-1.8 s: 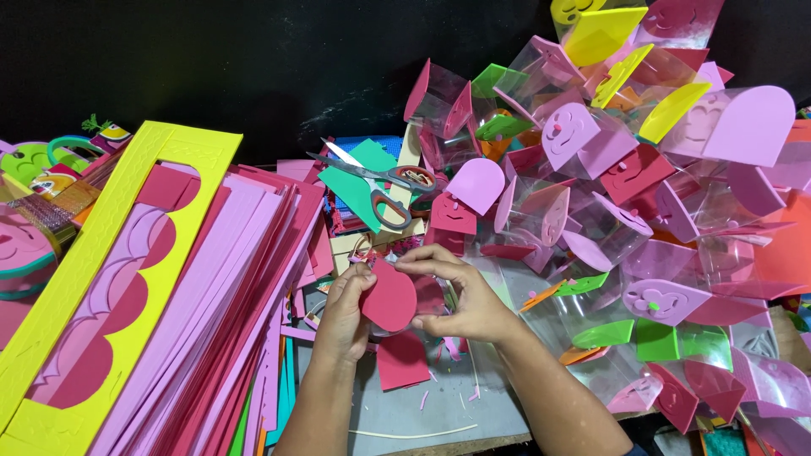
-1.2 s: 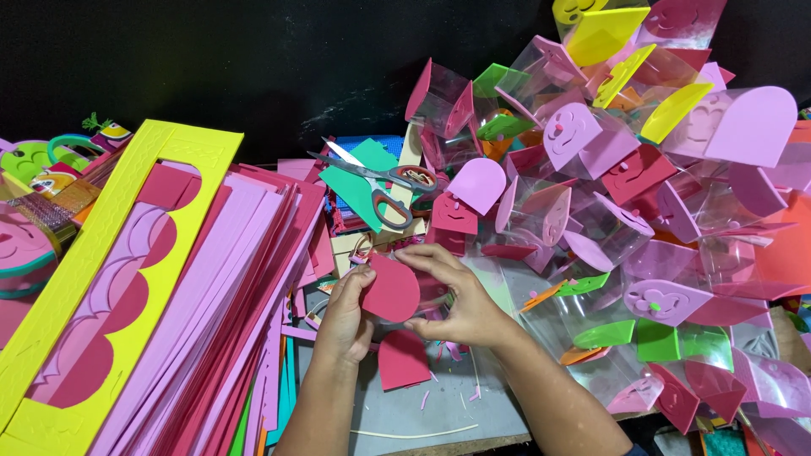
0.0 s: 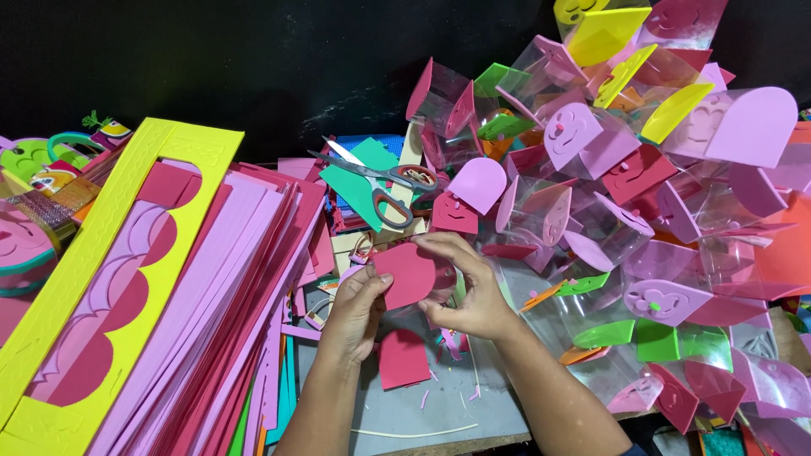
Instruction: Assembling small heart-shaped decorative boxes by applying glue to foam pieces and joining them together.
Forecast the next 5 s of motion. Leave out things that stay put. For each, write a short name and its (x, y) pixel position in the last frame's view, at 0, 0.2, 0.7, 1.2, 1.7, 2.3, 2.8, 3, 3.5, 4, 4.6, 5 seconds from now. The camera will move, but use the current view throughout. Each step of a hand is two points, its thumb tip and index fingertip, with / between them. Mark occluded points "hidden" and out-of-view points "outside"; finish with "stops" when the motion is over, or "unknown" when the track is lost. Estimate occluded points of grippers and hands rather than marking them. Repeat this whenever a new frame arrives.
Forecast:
clear plastic box with red foam ends: (409, 277) (410, 277) (411, 279) (415, 282) (420, 279) (425, 265) (403, 259) (397, 255) (376, 263) (415, 283) (419, 291) (420, 294)
left hand: (399, 274)/(387, 278) (399, 274)/(388, 279) (404, 277)/(391, 280) (404, 279)/(394, 283) (402, 277)/(395, 275) (410, 287)/(380, 248) (372, 264)/(370, 264) (351, 269)/(364, 241) (406, 287)/(351, 238) (437, 316)/(401, 257) (448, 326)/(410, 258) (445, 324)/(410, 260)
right hand: (419, 300)/(416, 242) (415, 300)/(415, 244) (415, 307)/(411, 248) (415, 311)/(408, 247) (419, 310)/(423, 230) (420, 298)/(442, 211) (419, 301)/(439, 216) (424, 298)/(447, 214) (420, 320)/(433, 245) (432, 264)/(434, 246) (427, 273)/(432, 258) (426, 272)/(438, 267)

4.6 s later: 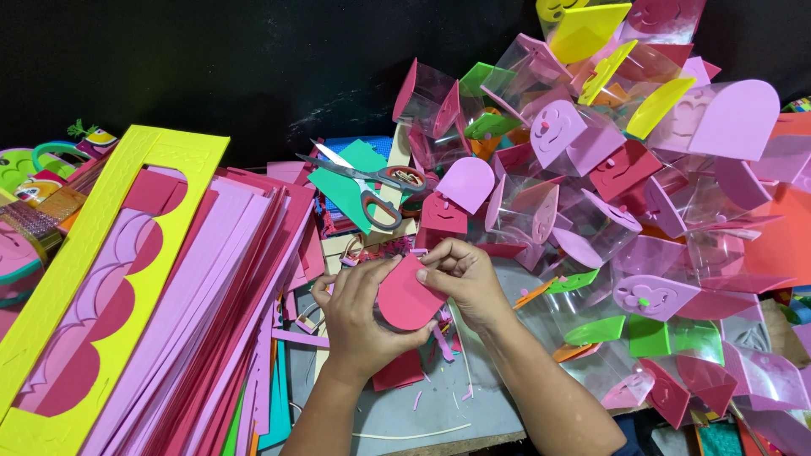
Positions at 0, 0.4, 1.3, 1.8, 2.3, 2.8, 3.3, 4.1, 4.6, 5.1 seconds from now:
left hand: (439, 328)/(399, 261) (436, 327)/(399, 262) (432, 327)/(399, 265) (433, 326)/(401, 264) (439, 331)/(403, 262) (444, 334)/(408, 263) (424, 322)/(402, 254) (406, 329)/(416, 258) (423, 329)/(419, 257) (438, 331)/(411, 255)
right hand: (418, 275)/(422, 260) (416, 274)/(428, 269) (415, 278)/(429, 273) (415, 278)/(429, 273) (415, 274)/(426, 266) (425, 262)/(426, 266) (421, 302)/(417, 256) (420, 276)/(421, 265) (434, 287)/(429, 277) (436, 284)/(426, 260)

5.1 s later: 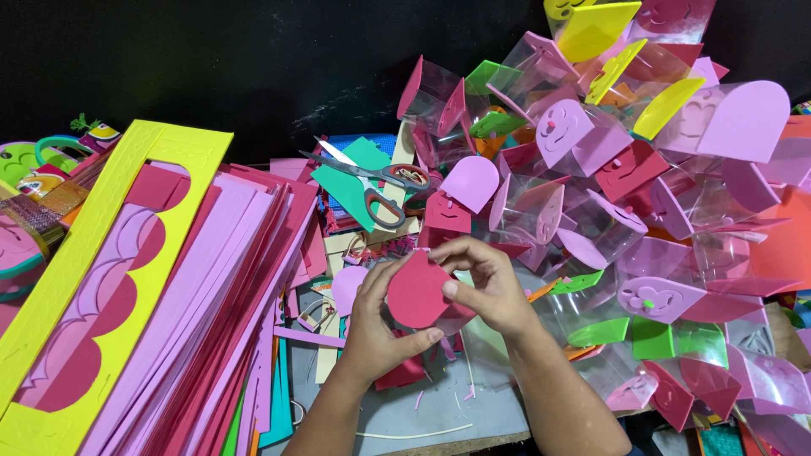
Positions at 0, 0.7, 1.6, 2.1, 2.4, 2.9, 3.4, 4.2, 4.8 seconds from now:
clear plastic box with red foam ends: (424, 294) (424, 296) (435, 303) (433, 303) (428, 297) (412, 292) (405, 296) (404, 288) (381, 274)
left hand: (443, 329)/(416, 253) (442, 330)/(407, 257) (451, 341)/(422, 264) (449, 339)/(421, 264) (441, 332)/(414, 260) (429, 323)/(378, 264) (432, 325)/(365, 260) (427, 314)/(390, 253) (361, 308)/(354, 240)
right hand: (441, 282)/(432, 258) (439, 277)/(436, 262) (432, 270)/(444, 270) (430, 271)/(441, 270) (431, 267)/(437, 264) (420, 282)/(426, 241) (417, 288)/(424, 245) (415, 292)/(426, 253) (413, 308)/(413, 266)

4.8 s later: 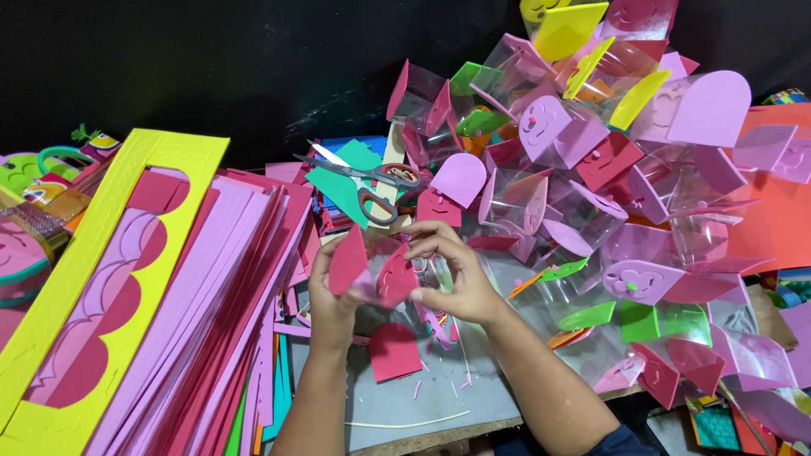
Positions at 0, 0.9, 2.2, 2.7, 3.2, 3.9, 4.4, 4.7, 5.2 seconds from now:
clear plastic box with red foam ends: (374, 269) (424, 208) (562, 175) (561, 185) stops
yellow foam sheet with scalloped cutout: (109, 288) (109, 288) (109, 288) (109, 288) (109, 288) (101, 293) (84, 286) (98, 301) (89, 306)
left hand: (355, 297)/(348, 236) (282, 268)/(311, 225) (321, 260)/(317, 230) (318, 258)/(320, 231) (307, 264)/(283, 246) (149, 287)/(120, 260) (93, 284)/(79, 258) (171, 296)/(121, 279) (155, 291)/(88, 263)
right hand: (405, 297)/(404, 258) (441, 240)/(442, 220) (530, 208)/(618, 212) (425, 247)/(418, 244) (395, 273)/(394, 267) stops

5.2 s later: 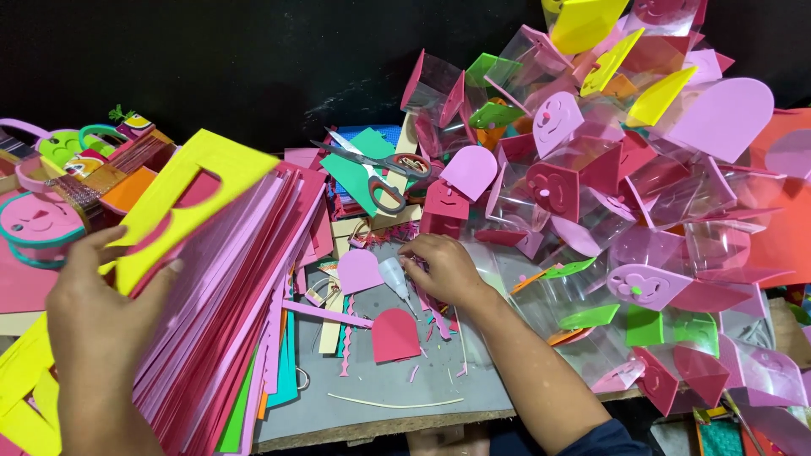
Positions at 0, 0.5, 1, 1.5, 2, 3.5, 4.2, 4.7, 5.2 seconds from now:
yellow foam sheet with scalloped cutout: (119, 271) (126, 271) (133, 272) (91, 253) (110, 260) (66, 327) (128, 268) (117, 300) (127, 293)
pink pre-cut foam sheet: hidden hidden hidden (189, 259) (189, 259) (158, 153) (384, 275) (383, 266) (374, 282)
left hand: (176, 261)/(120, 232) (202, 276)/(146, 234) (238, 303)/(168, 222) (135, 252)/(93, 202) (214, 271)/(190, 223) (58, 111)/(55, 92) (223, 224)/(167, 202) (212, 263)/(167, 246) (338, 239)/(327, 203)
right hand: (403, 261)/(400, 253) (403, 262)/(401, 255) (403, 264)/(400, 256) (403, 263)/(399, 255) (401, 267)/(399, 258) (405, 248)/(402, 244) (421, 259)/(409, 222) (421, 261)/(410, 221) (436, 280)/(402, 237)

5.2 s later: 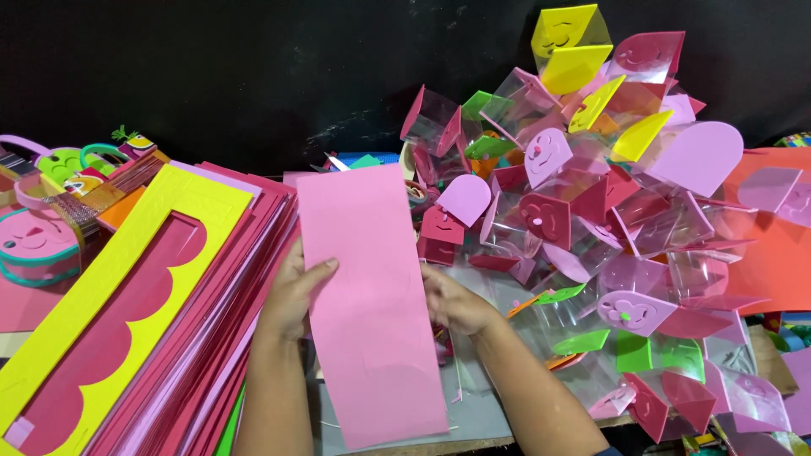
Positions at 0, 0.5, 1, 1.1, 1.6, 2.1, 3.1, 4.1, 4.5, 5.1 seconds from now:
pink pre-cut foam sheet: (370, 304) (378, 329) (390, 360) (394, 361) (407, 363) (407, 370) (383, 338) (397, 371) stops
left hand: (336, 261)/(325, 226) (353, 284)/(341, 243) (392, 298)/(378, 266) (398, 297)/(383, 267) (397, 292)/(387, 259) (372, 282)/(330, 259) (356, 276)/(349, 255) (404, 298)/(402, 274) (405, 300)/(397, 269) (393, 328)/(394, 308)
right hand: (431, 303)/(397, 260) (419, 273)/(406, 247) (403, 267)/(405, 269) (404, 269)/(407, 271) (410, 265)/(408, 265) (439, 272)/(404, 266) (401, 288)/(399, 260) (395, 270)/(400, 266) stops

